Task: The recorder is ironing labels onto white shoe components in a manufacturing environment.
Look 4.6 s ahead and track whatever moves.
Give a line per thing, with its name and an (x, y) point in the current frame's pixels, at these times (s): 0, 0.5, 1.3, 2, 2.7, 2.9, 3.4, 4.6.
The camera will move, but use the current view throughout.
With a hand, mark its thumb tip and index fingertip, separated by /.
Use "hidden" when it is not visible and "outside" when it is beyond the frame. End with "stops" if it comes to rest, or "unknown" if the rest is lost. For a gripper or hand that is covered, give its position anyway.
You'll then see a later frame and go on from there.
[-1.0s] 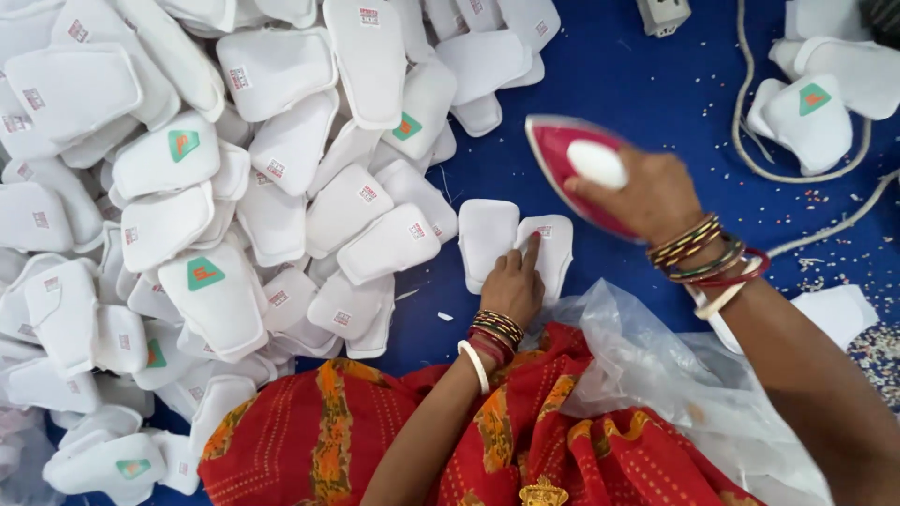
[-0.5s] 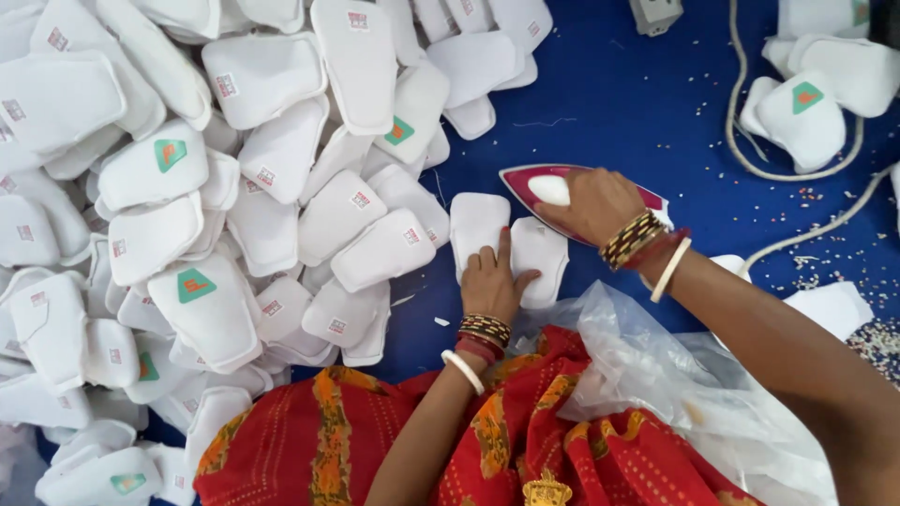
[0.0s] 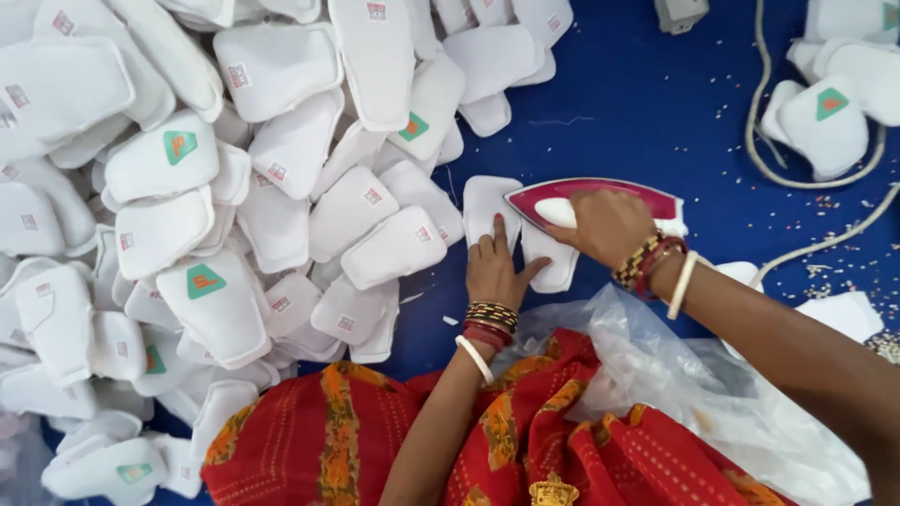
pink and white iron: (593, 211) (610, 222) (667, 145) (672, 154) (672, 154) (672, 154) (643, 123) (549, 182)
white fabric shoe pad: (491, 218) (493, 218) (516, 210) (518, 211) (512, 213) (516, 213) (514, 215) (516, 226)
small red-printed label: hidden hidden hidden (531, 235) (521, 195) (522, 192) (516, 193) hidden
left hand: (547, 266)/(493, 219) (548, 267)/(494, 217) (508, 246)/(525, 225) (503, 235)/(527, 228) (516, 240)/(515, 198) (514, 240)/(513, 196) (516, 243)/(510, 194) (526, 250)/(480, 227)
right hand: (544, 232)/(578, 215) (563, 242)/(597, 223) (719, 163)/(685, 181) (537, 230)/(537, 221) (524, 194)/(532, 191) (550, 207)/(560, 202) (638, 150)/(650, 142) (511, 185)/(539, 165)

